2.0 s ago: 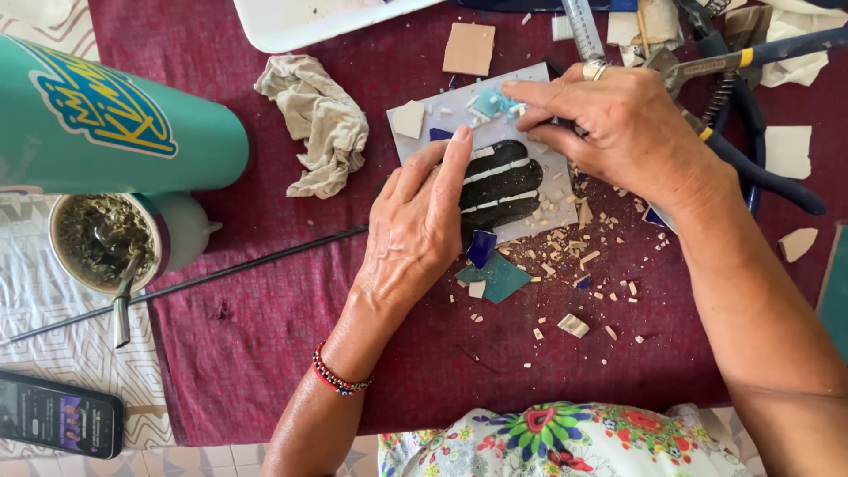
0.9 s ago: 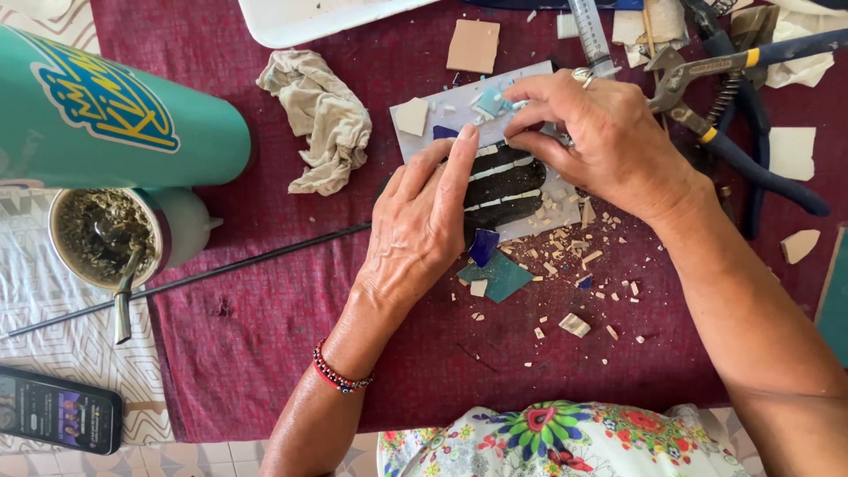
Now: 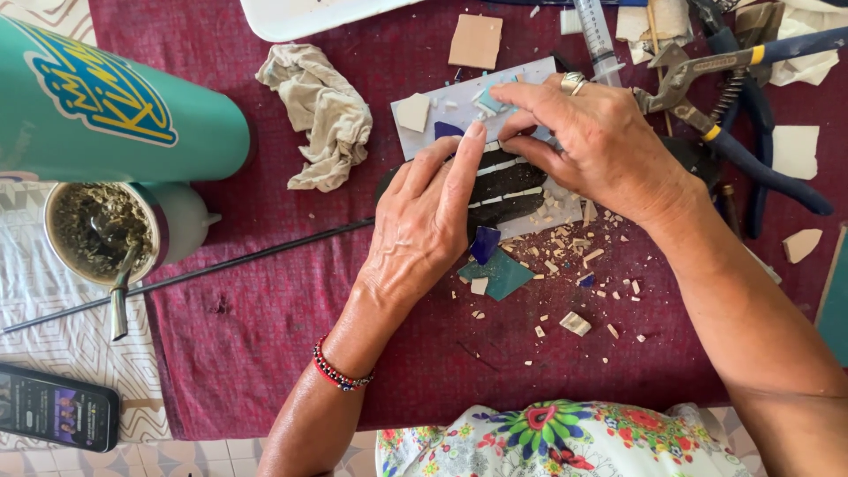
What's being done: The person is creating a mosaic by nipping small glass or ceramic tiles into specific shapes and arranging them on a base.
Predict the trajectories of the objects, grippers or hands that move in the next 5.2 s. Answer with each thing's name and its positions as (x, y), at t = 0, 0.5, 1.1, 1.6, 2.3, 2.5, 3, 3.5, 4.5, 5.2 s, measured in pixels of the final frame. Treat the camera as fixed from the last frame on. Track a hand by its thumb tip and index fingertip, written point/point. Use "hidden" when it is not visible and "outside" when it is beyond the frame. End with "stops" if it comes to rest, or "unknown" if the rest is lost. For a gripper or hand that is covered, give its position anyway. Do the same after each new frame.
small white square tile chip: hidden hidden hidden hidden hidden hidden hidden (529, 104) (492, 156) (487, 160)
left hand: (446, 172)/(475, 131) (445, 174)/(475, 132) (457, 189)/(489, 135) (458, 190)/(487, 132) (457, 192)/(486, 134) (448, 196)/(485, 137) (427, 183)/(460, 124) (430, 182)/(461, 127) (479, 167)/(433, 104) (472, 166)/(427, 103)
right hand: (501, 135)/(497, 94) (499, 142)/(494, 85) (524, 136)/(497, 77) (525, 135)/(494, 77) (534, 134)/(494, 74) (568, 78)/(572, 7) (585, 128)/(545, 70) (527, 113)/(543, 35) (499, 148)/(530, 99) (498, 159)/(516, 103)

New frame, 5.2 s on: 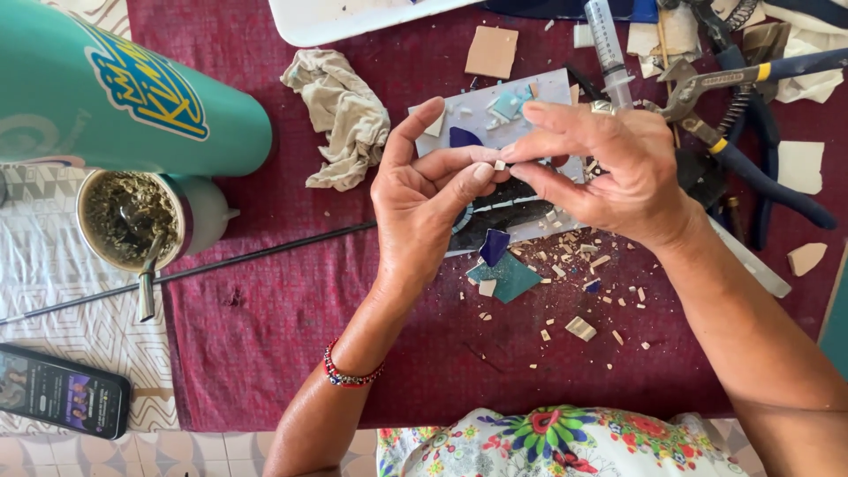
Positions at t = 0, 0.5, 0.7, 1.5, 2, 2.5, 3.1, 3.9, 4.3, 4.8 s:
small white square tile chip: (500, 164) (525, 135) (537, 122) (528, 143) stops
left hand: (484, 170)/(442, 109) (473, 160)/(428, 107) (433, 158)/(403, 107) (455, 159)/(441, 113) (439, 162)/(429, 113) (447, 165)/(443, 117) (449, 165)/(448, 119) stops
right hand: (510, 164)/(530, 110) (519, 135)/(530, 125) (533, 127)/(550, 63) (527, 145)/(522, 95) (524, 147)/(519, 94) (519, 145)/(513, 98) (524, 145)/(517, 90) (522, 140)/(516, 90) (528, 141)/(527, 72) (525, 138)/(519, 84)

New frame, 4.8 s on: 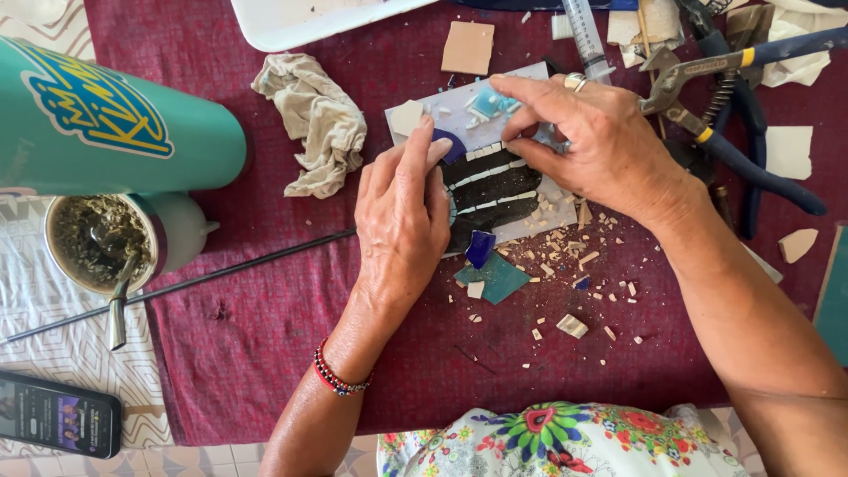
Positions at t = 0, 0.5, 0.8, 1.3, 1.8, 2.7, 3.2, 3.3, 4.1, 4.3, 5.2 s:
tiny white tile shard: hidden hidden hidden hidden (551, 115) (518, 140) stops
left hand: (430, 167)/(428, 126) (431, 169)/(431, 126) (432, 170)/(442, 134) stops
right hand: (506, 137)/(496, 81) (512, 145)/(500, 76) (567, 117)/(511, 64) (554, 133)/(545, 67) (553, 111)/(548, 49) (527, 139)/(512, 67) (517, 138)/(498, 83) (518, 136)/(499, 81) (557, 135)/(508, 79) (554, 137)/(503, 89) (564, 151)/(547, 107)

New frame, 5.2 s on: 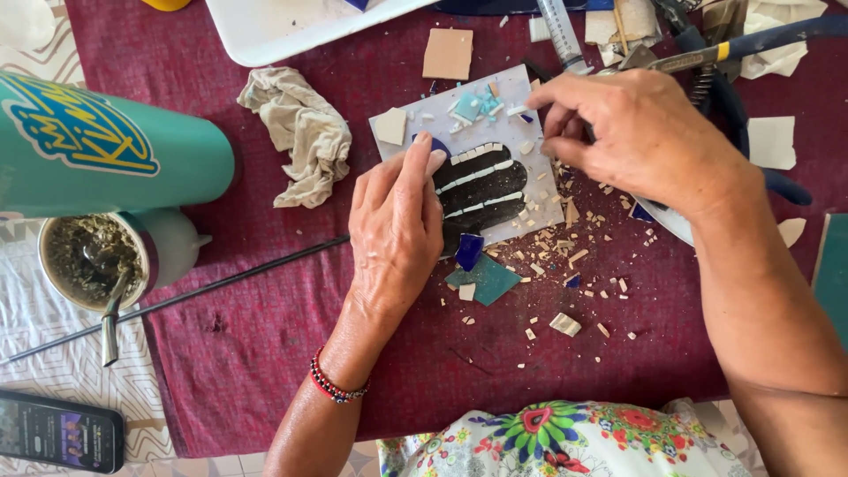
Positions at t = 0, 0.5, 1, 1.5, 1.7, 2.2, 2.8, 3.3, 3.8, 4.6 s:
small cream tile fragment: hidden hidden hidden hidden hidden hidden hidden (531, 94) (521, 113) (493, 146)
left hand: (419, 174)/(427, 141) (419, 175)/(424, 141) (423, 171)/(423, 129) (423, 173)/(428, 136) (424, 173)/(427, 135) (426, 175)/(429, 138) (439, 172)/(434, 123) (480, 141)/(511, 83) (482, 156)/(489, 75) (475, 153)/(463, 89)
right hand: (547, 152)/(527, 109) (508, 145)/(485, 86) (491, 151)/(476, 88) (484, 143)/(465, 90) (485, 140)/(467, 85) (487, 141)/(474, 81) (496, 124)/(501, 69) (526, 91)/(539, 39) (524, 116)/(510, 108) (500, 149)/(499, 138)

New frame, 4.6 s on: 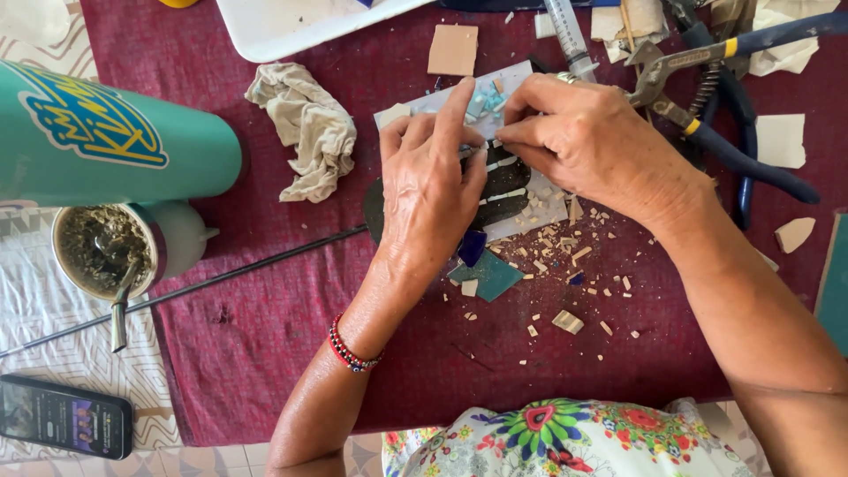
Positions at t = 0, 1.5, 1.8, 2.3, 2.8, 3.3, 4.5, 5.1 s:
small cream tile fragment: (497, 140) (491, 115) (495, 123) (494, 132) (494, 138) (495, 139) stops
left hand: (479, 148)/(467, 84) (467, 132)/(450, 72) (469, 148)/(442, 70) (483, 135)/(455, 78) (485, 141)/(445, 73) (486, 141)/(449, 78) (472, 142)/(467, 78) (471, 140)/(478, 88)
right hand: (504, 144)/(503, 133) (503, 121)/(491, 111) (494, 131)/(503, 47) (487, 138)/(515, 33) (499, 130)/(500, 65) (490, 141)/(502, 65) (509, 138)/(488, 75) (511, 136)/(487, 84)

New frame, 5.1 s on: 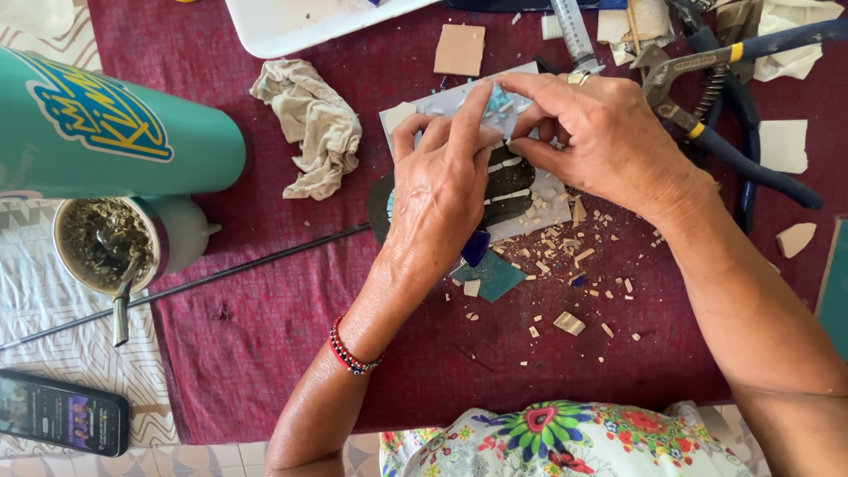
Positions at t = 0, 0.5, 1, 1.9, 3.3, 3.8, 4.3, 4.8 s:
right hand: (517, 137)/(495, 84) (526, 137)/(495, 69) (509, 142)/(500, 69) (520, 133)/(498, 61) (525, 136)/(496, 78) (525, 132)/(497, 76) (529, 129)/(493, 83) (524, 132)/(492, 84)

